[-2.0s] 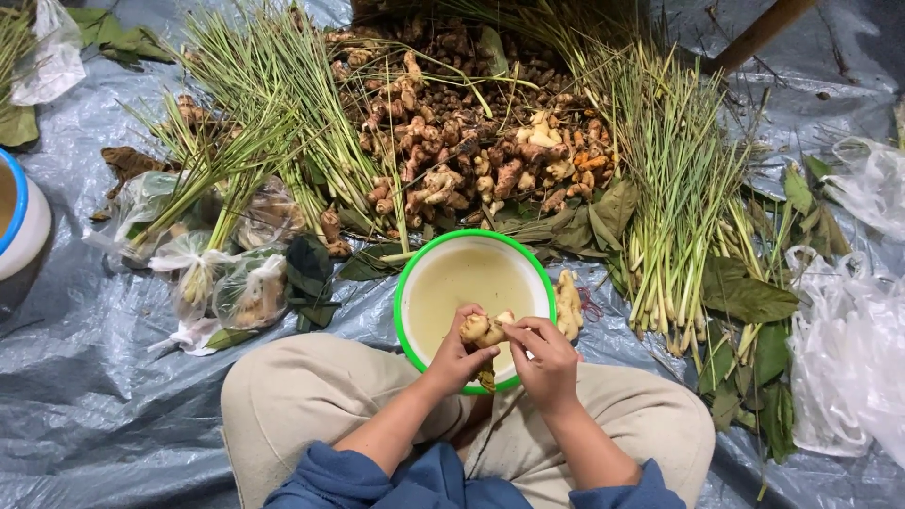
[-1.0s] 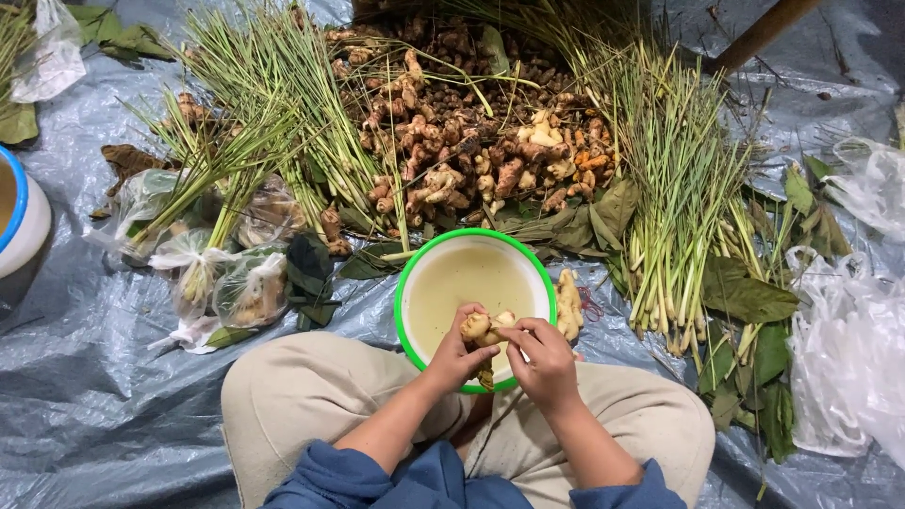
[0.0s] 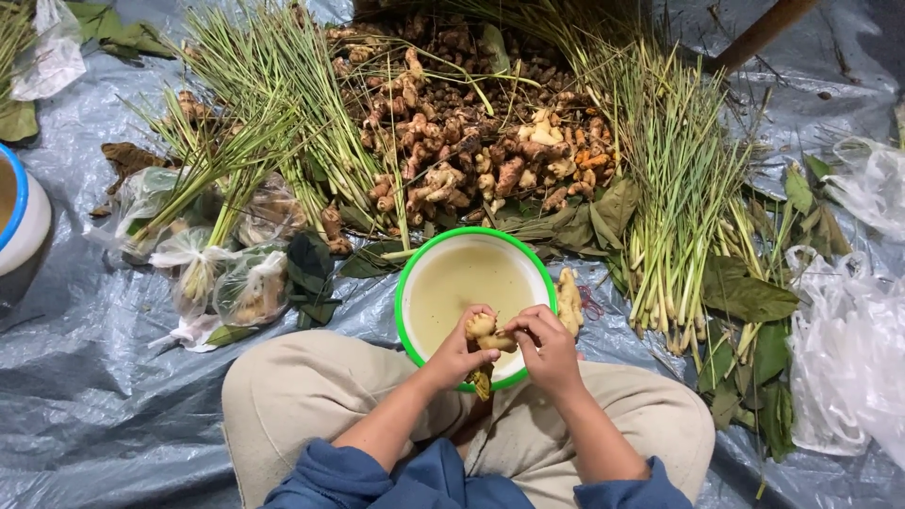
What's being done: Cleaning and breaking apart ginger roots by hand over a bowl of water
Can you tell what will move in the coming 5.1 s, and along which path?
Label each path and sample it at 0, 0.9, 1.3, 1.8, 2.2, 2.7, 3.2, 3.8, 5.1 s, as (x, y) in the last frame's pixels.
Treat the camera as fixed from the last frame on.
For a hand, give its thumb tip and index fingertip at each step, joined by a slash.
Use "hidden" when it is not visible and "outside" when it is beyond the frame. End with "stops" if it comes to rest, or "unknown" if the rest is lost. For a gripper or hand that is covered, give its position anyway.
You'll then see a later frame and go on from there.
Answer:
right hand: (514, 328)/(505, 330) (514, 332)/(505, 332) (517, 325)/(508, 326) (517, 327)/(502, 329) (509, 326)/(499, 332) (515, 328)/(505, 329) (513, 328)/(501, 331) (510, 332)/(500, 333) (514, 328)/(521, 317)

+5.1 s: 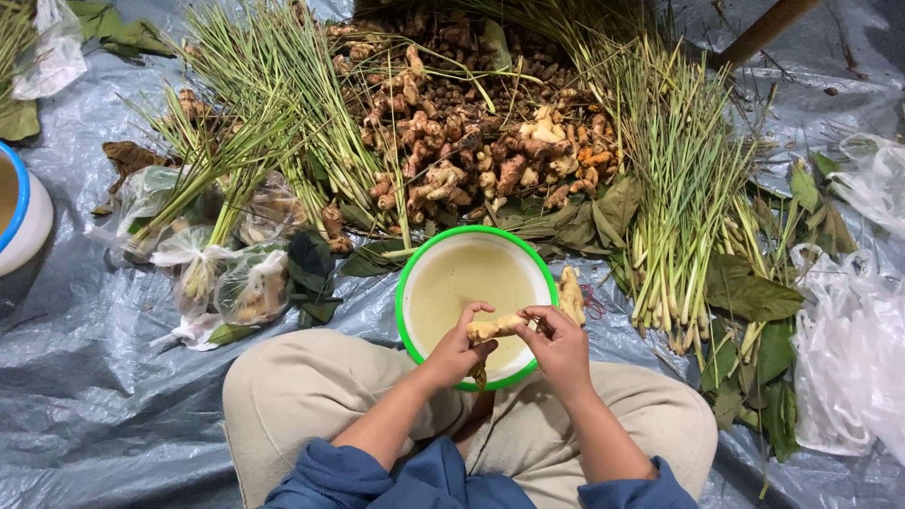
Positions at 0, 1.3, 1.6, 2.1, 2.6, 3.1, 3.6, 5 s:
yellow-green scrubbing scrap: (479, 373) (471, 351) stops
left hand: (490, 346)/(489, 313) (494, 349)/(482, 297) (495, 350)/(484, 298) (495, 355)/(486, 298) (495, 355)/(486, 299) (499, 358)/(489, 297) (499, 357)/(489, 296) (515, 369)/(496, 298)

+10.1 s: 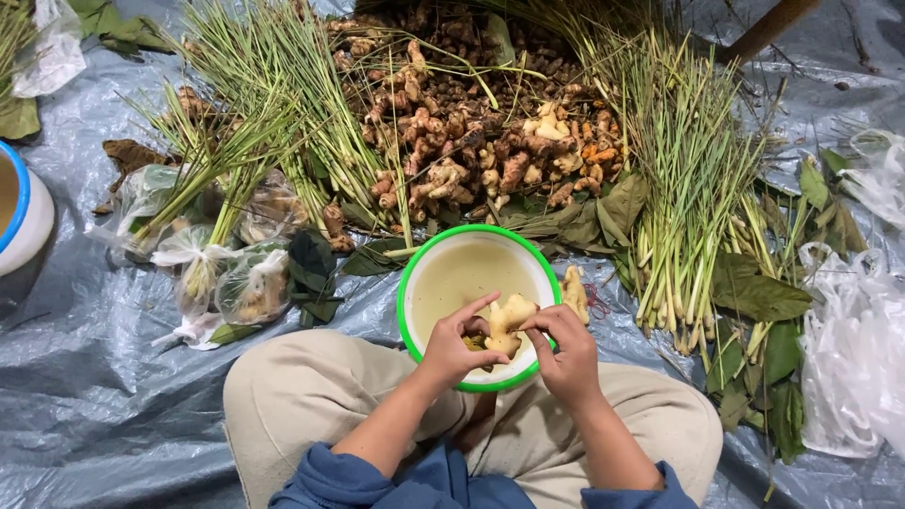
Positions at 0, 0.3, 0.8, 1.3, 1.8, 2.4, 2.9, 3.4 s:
knobby pale ginger root: (508, 321) (510, 322) (509, 322) (510, 322) (507, 322) (490, 307) (486, 311) (479, 305)
small thin stick: (516, 331) (517, 331) (518, 332) (517, 331) (516, 330) (601, 283) hidden hidden
left hand: (511, 367)/(497, 297) (512, 368)/(498, 298) (513, 370)/(498, 296) (514, 370)/(498, 298) (514, 368)/(498, 294) (492, 341)/(477, 284) (489, 339)/(476, 284) (478, 329)/(468, 282)
right hand: (529, 323)/(522, 329) (524, 326)/(520, 330) (530, 326)/(524, 333) (524, 329)/(520, 334) (524, 326)/(522, 332) (621, 295)/(608, 288) (575, 304)/(578, 285) (489, 335)/(482, 315)

